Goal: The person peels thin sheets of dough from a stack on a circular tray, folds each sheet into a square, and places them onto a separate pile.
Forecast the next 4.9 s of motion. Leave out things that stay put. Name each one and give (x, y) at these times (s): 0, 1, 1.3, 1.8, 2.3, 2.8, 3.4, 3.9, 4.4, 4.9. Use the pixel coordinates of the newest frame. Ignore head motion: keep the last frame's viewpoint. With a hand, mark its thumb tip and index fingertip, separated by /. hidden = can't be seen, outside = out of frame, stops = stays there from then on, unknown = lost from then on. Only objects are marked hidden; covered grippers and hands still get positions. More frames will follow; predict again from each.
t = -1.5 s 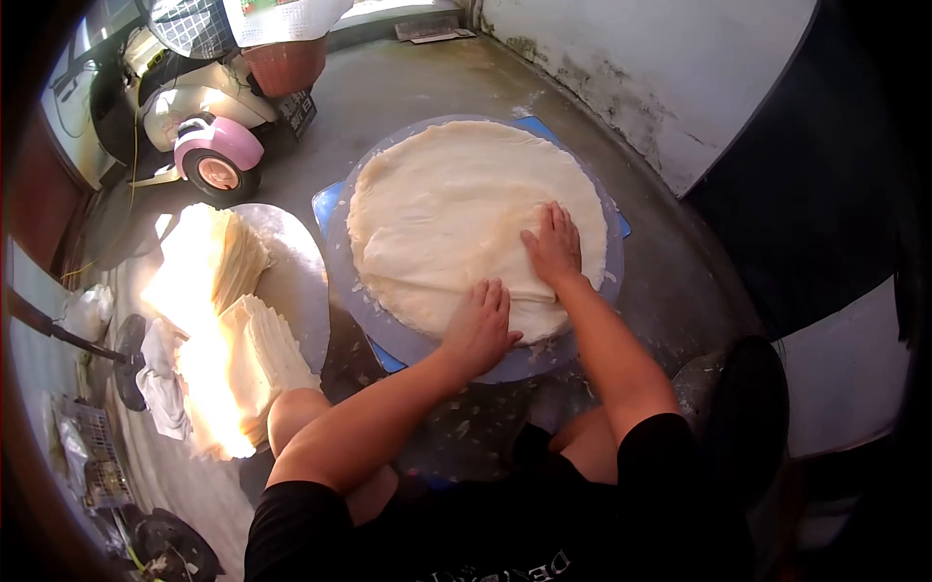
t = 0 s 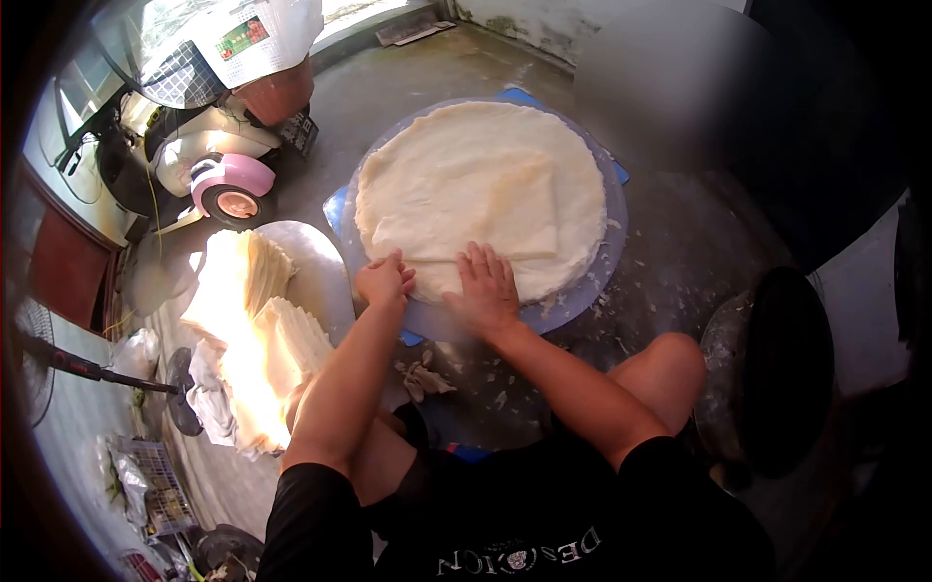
thin dough sheet: (463, 208) (468, 208) (472, 205) (526, 197) (534, 202) (528, 196) (533, 193) (510, 200) (497, 210) (242, 262)
left hand: (399, 247)/(393, 257) (395, 251)/(385, 258) (398, 228)/(383, 224) (541, 239)/(548, 228) (482, 201)/(489, 190) (467, 158)/(480, 154) (499, 184)/(503, 147) (498, 245)/(497, 196) (459, 363)/(455, 325) (315, 387)/(308, 359)
right hand: (447, 294)/(463, 252) (449, 295)/(464, 253) (445, 300)/(461, 257) (473, 292)/(479, 259) (536, 238)/(536, 238) (541, 238)/(539, 243) (541, 236)/(539, 240) (552, 229)/(560, 223) (540, 220)/(549, 214) (287, 192)/(278, 179)

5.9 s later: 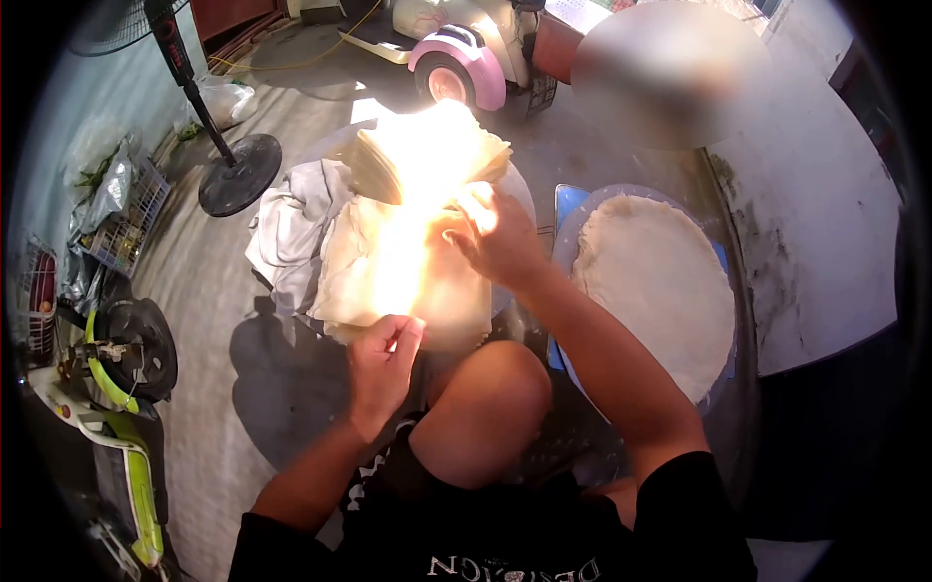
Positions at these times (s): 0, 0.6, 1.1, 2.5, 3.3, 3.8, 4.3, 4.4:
thin dough sheet: (408, 274) (434, 280) (424, 272) stops
thin dough sheet: (655, 291) (655, 291) (651, 304) (689, 322) (688, 320) stops
left hand: (417, 327)/(422, 322) (375, 274)/(383, 234) (620, 318)/(647, 275) (640, 381)/(648, 372) (640, 365)/(646, 361) (634, 351)/(635, 349) (646, 344)/(649, 342) (651, 343)/(656, 340)
right hand: (453, 240)/(457, 198) (498, 280)/(509, 232) (713, 357)/(714, 352) (655, 404)/(659, 391) (656, 400)/(658, 390) (657, 395)/(657, 388) (647, 355)/(646, 350) (650, 348)/(646, 347)

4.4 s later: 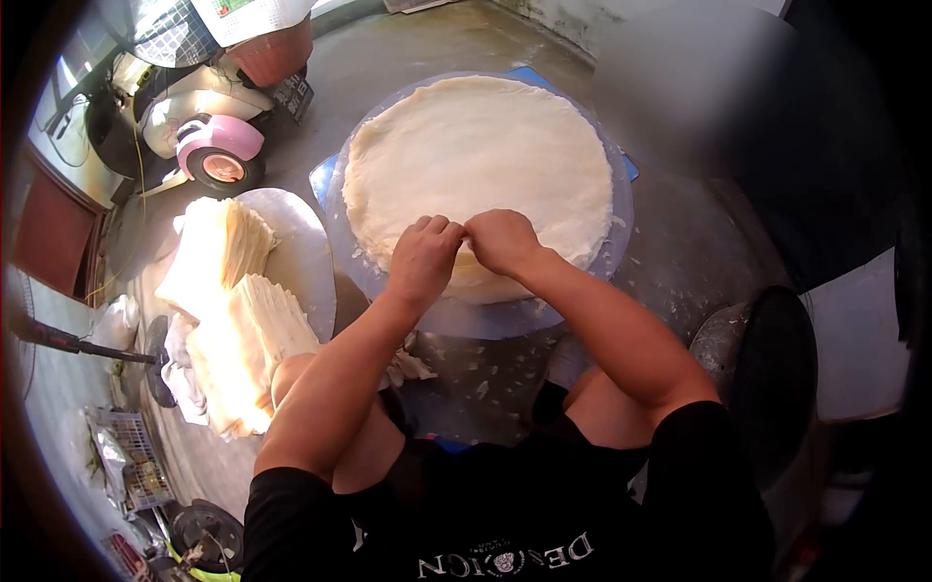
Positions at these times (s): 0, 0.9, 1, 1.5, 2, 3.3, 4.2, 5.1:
thin dough sheet: (478, 178) (449, 149) (447, 147) (432, 203) (444, 195) (688, 153) (633, 163) (486, 210)
left hand: (457, 241)/(459, 235) (380, 184)/(391, 193) (385, 181)/(390, 184) (407, 165)/(406, 165) (432, 179)/(433, 174) (599, 291)/(582, 217) (467, 162)/(479, 146) (402, 316)/(408, 311)
right hand: (477, 240)/(476, 241) (496, 161)/(491, 157) (496, 170)/(491, 165) (404, 158)/(417, 134) (403, 145)/(406, 139) (792, 61)/(774, 47) (787, 66)/(775, 56) (617, 208)/(620, 203)

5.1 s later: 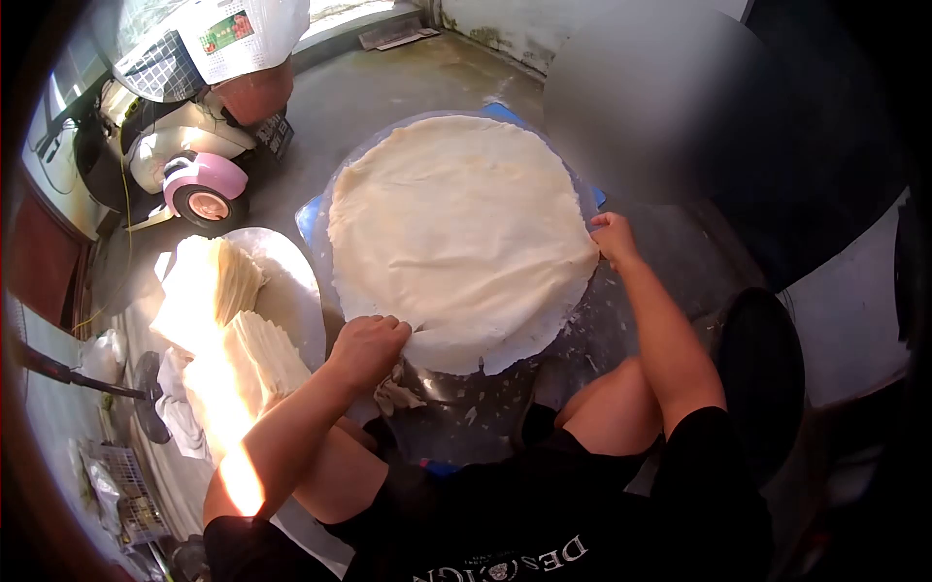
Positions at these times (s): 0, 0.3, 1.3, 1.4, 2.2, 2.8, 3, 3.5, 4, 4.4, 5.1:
thin dough sheet: (463, 244) (466, 248) (458, 233) (461, 231) (458, 228) (453, 223) (454, 221) (458, 233) (424, 247) (417, 246) (440, 239)
left hand: (390, 346)/(396, 341) (393, 354)/(397, 351) (360, 271)/(346, 249) (358, 268)/(346, 236) (511, 243)/(509, 230) (495, 184)/(483, 189) (478, 182)/(476, 180) (471, 171)/(468, 162) (346, 298)/(341, 303) (341, 295)/(344, 309) (373, 265)/(365, 267)
right hand: (586, 233)/(589, 227) (598, 257)/(596, 244) (573, 233)/(587, 232) (577, 240)/(590, 238) (576, 211)/(572, 207) (438, 272)/(432, 259) (454, 260)/(454, 253) (491, 245)/(495, 234) (454, 235)/(464, 198) (433, 274)/(436, 232) (428, 331)/(433, 287)

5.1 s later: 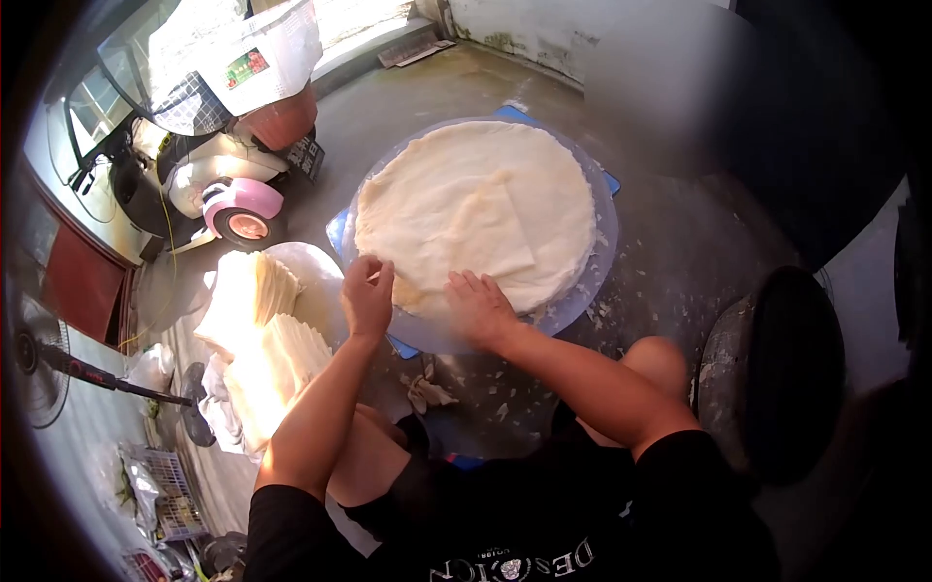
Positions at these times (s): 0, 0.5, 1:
thin dough sheet: (451, 237) (475, 221) (475, 230)
left hand: (389, 264)/(383, 267) (510, 258)/(502, 252) (469, 244)/(446, 214)
right hand: (447, 325)/(450, 283) (452, 322)/(456, 300) (499, 266)/(509, 258)

